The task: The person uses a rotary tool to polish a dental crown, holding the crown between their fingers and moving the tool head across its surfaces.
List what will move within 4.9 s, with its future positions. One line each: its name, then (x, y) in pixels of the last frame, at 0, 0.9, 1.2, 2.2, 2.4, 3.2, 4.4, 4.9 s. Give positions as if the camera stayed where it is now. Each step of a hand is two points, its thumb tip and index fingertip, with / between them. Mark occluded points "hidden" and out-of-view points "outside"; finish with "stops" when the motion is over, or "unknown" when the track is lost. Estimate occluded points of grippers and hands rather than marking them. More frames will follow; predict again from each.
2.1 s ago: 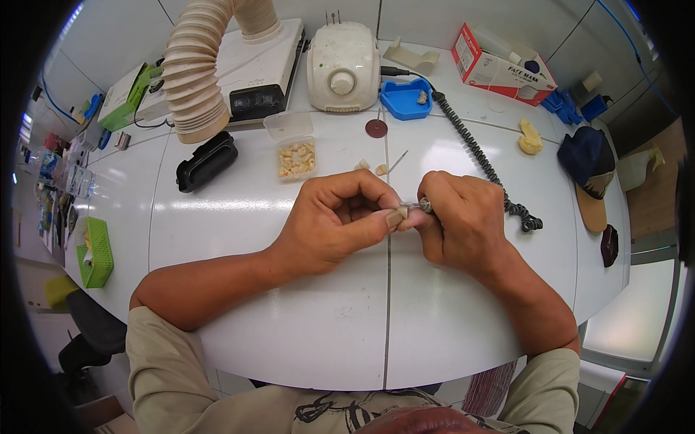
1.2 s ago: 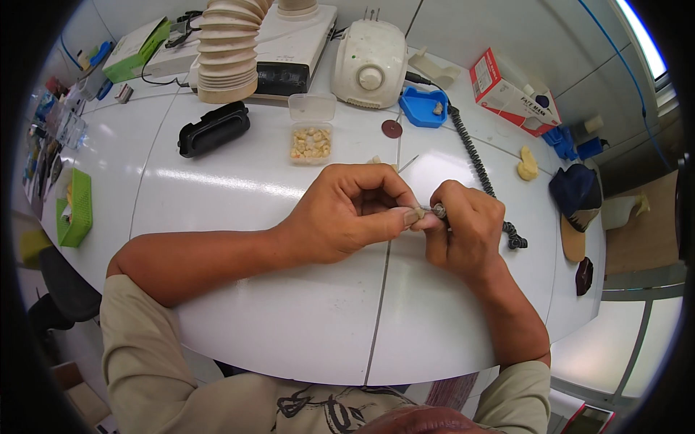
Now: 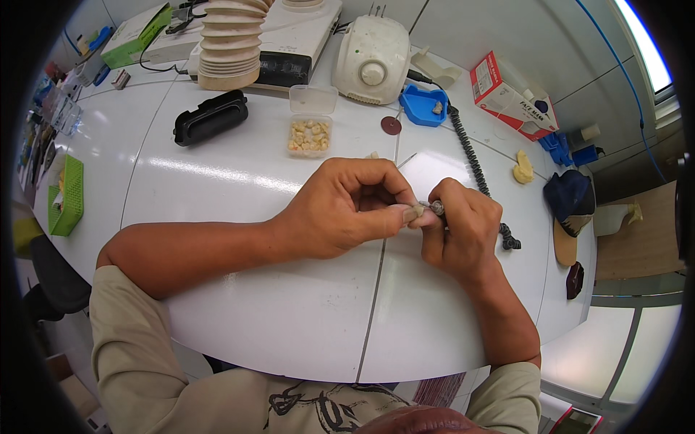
left hand: (406, 216)/(407, 214) (411, 220)/(408, 216) (411, 220)/(408, 216) (408, 222)/(408, 216) (408, 222)/(407, 216) (407, 226)/(407, 219) stops

